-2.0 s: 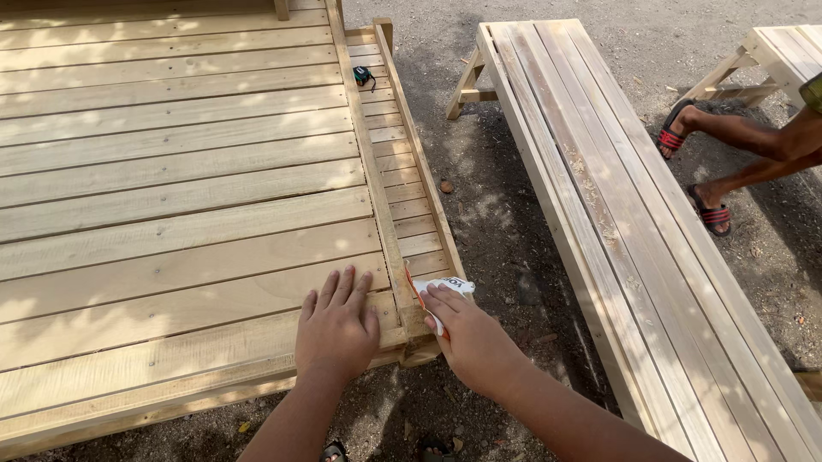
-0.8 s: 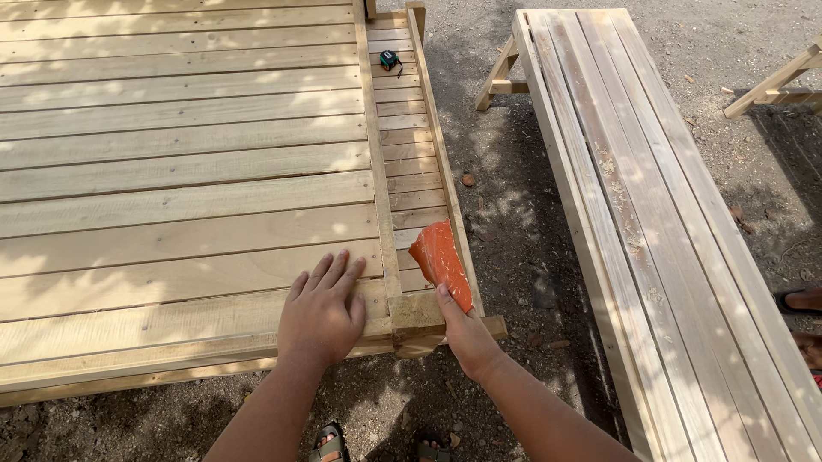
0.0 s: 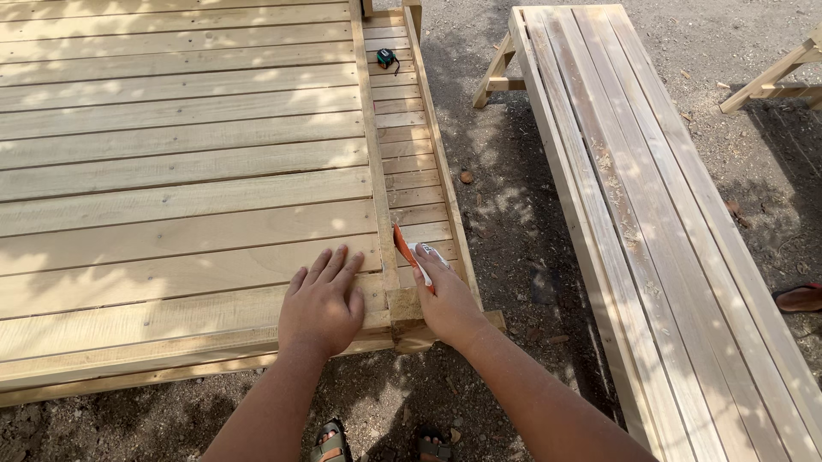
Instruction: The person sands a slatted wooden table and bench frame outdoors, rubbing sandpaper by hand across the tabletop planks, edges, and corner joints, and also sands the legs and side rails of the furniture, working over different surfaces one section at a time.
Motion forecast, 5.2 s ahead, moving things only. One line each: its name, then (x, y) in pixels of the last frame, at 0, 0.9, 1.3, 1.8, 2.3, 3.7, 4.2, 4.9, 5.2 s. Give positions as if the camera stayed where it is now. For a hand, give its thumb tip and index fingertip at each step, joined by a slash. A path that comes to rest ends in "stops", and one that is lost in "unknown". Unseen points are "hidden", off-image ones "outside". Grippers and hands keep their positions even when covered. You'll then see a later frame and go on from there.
orange and white sandpaper sheet: (416, 259) (410, 270) (408, 271) (404, 289) (404, 285) (421, 255) (440, 259) (432, 262) (433, 259)
right hand: (417, 279)/(416, 250) (424, 323)/(426, 267) (417, 320)/(427, 263) (407, 338)/(420, 275) (407, 328)/(412, 271) (429, 279)/(435, 266) (458, 285)/(446, 291) (452, 285)/(455, 299) (447, 274)/(443, 290)

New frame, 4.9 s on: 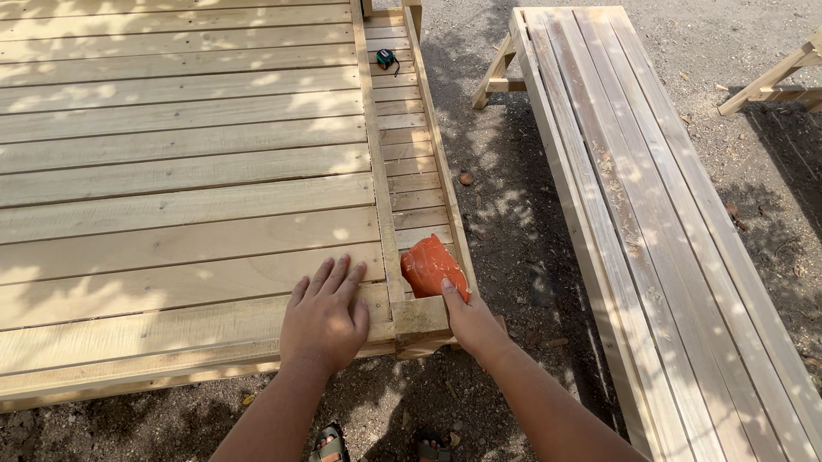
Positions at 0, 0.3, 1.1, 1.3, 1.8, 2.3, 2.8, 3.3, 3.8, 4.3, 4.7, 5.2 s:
orange and white sandpaper sheet: (434, 268) (436, 266) (421, 276) (421, 304) (428, 311) (482, 341) (397, 297) (381, 309) (394, 294) (401, 276) (401, 276) (399, 313)
left hand: (358, 299)/(359, 262) (360, 300)/(360, 261) (360, 299)/(361, 261) (360, 299)/(361, 260) (361, 297)/(359, 260) (452, 340)/(440, 288) (396, 342)/(433, 296) (395, 352)/(434, 309) (413, 330)/(437, 288) (431, 326)/(437, 300) (432, 336)/(440, 299) (424, 354)/(442, 306)
right hand: (455, 292)/(458, 305) (451, 282)/(446, 297) (442, 313)/(433, 271) (434, 348)/(430, 287) (446, 353)/(444, 312) (514, 346)/(508, 335) (486, 368)/(476, 349) (478, 380)/(470, 364) (470, 373)/(464, 360) (440, 356)/(450, 322) (438, 358)/(449, 318) (416, 349)/(425, 307)

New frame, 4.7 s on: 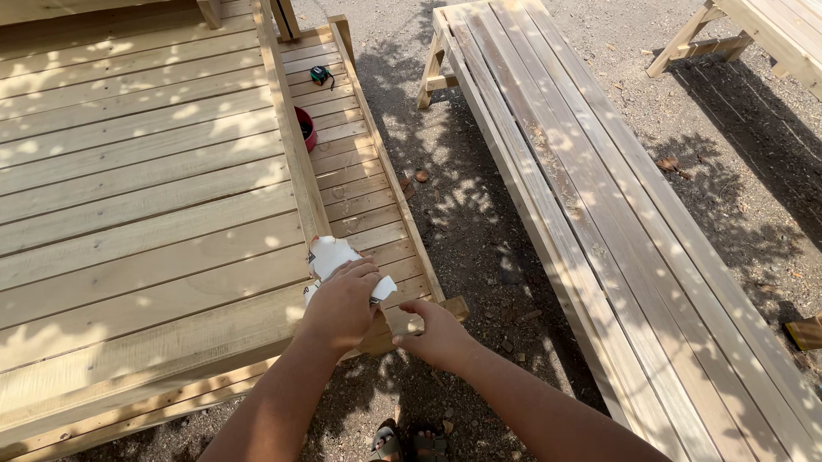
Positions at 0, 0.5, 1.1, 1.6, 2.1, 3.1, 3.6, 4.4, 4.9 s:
orange and white sandpaper sheet: (342, 271) (345, 305) (360, 289) (326, 311) (373, 292) (383, 291) (377, 292) (376, 294) (384, 291)
left hand: (380, 320)/(384, 285) (375, 339)/(384, 291) (385, 345)/(392, 299) (344, 346)/(374, 307) (382, 330)/(414, 307) (383, 332)/(408, 312) (373, 337)/(408, 313) (373, 338)/(409, 311) (387, 329)/(406, 322)
right hand: (397, 343)/(404, 305) (375, 339)/(380, 298) (390, 337)/(393, 304) (406, 312)/(393, 274) (419, 250)/(400, 265) (435, 244)/(407, 270) (437, 251)/(406, 275) (440, 248)/(401, 279) (442, 246)/(404, 275)

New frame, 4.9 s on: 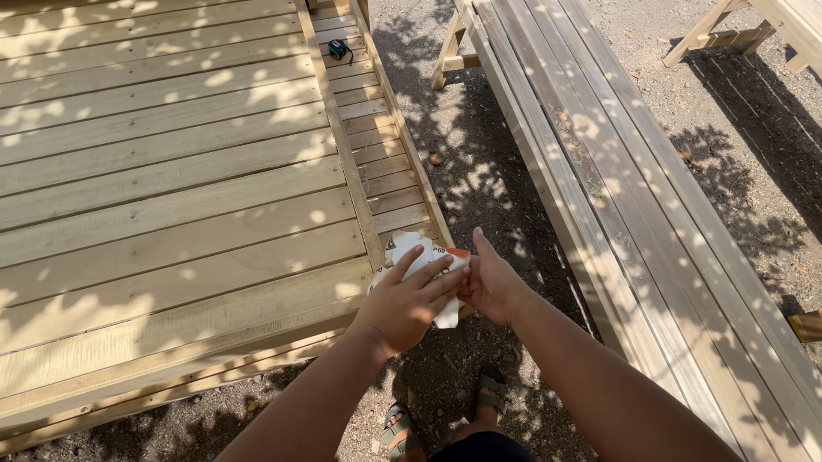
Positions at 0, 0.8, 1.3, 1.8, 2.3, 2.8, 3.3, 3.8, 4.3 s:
orange and white sandpaper sheet: (421, 273) (366, 268) (353, 275) (368, 309) (305, 370) (341, 304) (367, 387) (367, 408) (405, 289)
left hand: (424, 312)/(443, 305) (396, 301)/(380, 257) (391, 315)/(384, 266) (416, 319)/(400, 269) (339, 388)/(328, 336) (385, 325)/(356, 295) (373, 396)/(362, 381) (372, 410)/(392, 420) (395, 295)/(383, 281)
right hand: (479, 229)/(437, 258) (413, 306)/(420, 265) (421, 311)/(393, 267) (425, 289)/(393, 267) (438, 278)/(399, 258) (424, 283)/(394, 223) (435, 297)/(403, 314) (451, 340)/(435, 331) (375, 248)/(345, 208)

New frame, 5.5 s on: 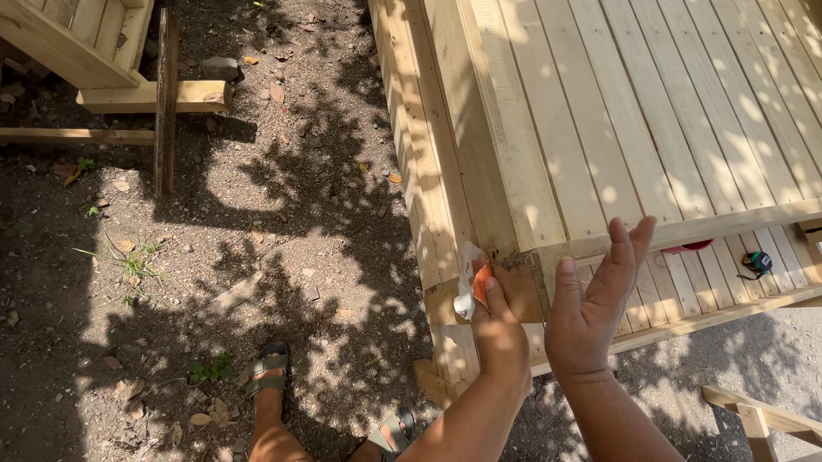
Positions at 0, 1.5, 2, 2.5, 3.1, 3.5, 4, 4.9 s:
orange and white sandpaper sheet: (474, 282) (418, 304) (428, 299) (445, 290) (473, 293) (470, 297) (437, 303) (452, 300)
left hand: (486, 288)/(487, 289) (418, 289)/(442, 282) (427, 286)/(445, 283) (451, 285)/(464, 295) (468, 293)/(478, 305) (467, 295)/(473, 311) (440, 303)/(440, 317) (452, 297)/(454, 310)
right hand: (562, 269)/(609, 230) (486, 344)/(495, 334) (488, 346)/(501, 342) (490, 343)/(505, 336) (487, 343)/(500, 338) (486, 347)/(501, 341) stops

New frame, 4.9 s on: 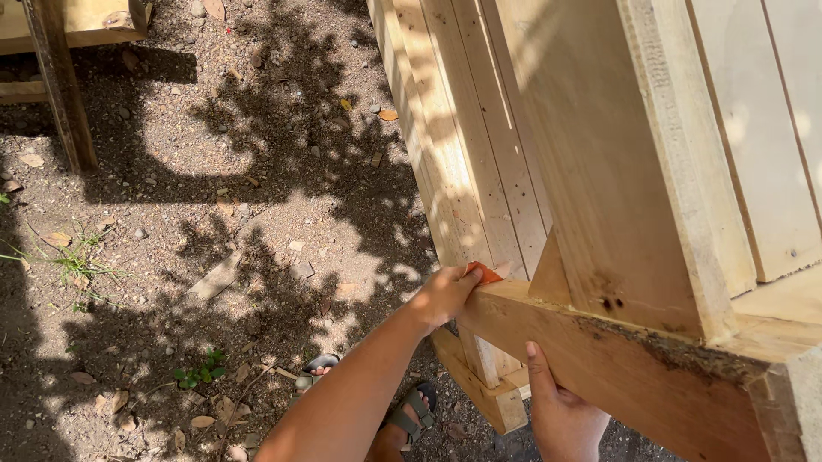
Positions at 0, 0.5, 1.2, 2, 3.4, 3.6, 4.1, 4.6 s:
orange and white sandpaper sheet: (482, 273) (445, 251) (502, 295) (478, 261) (593, 296) (612, 332) (667, 361) (693, 320)
left hand: (483, 271)/(484, 283) (460, 264)/(461, 268) (486, 304)/(510, 304) (483, 276)/(497, 282) (590, 199)/(610, 143) (631, 208)/(653, 146) (634, 226)/(658, 160) (628, 222)/(652, 151)
right hand: (532, 346)/(559, 333) (527, 350)/(573, 343) (520, 357)/(576, 342) (517, 376)/(533, 314) (577, 306)/(638, 276) (577, 350)/(619, 328) (641, 356)/(720, 362) (632, 326)/(722, 343)

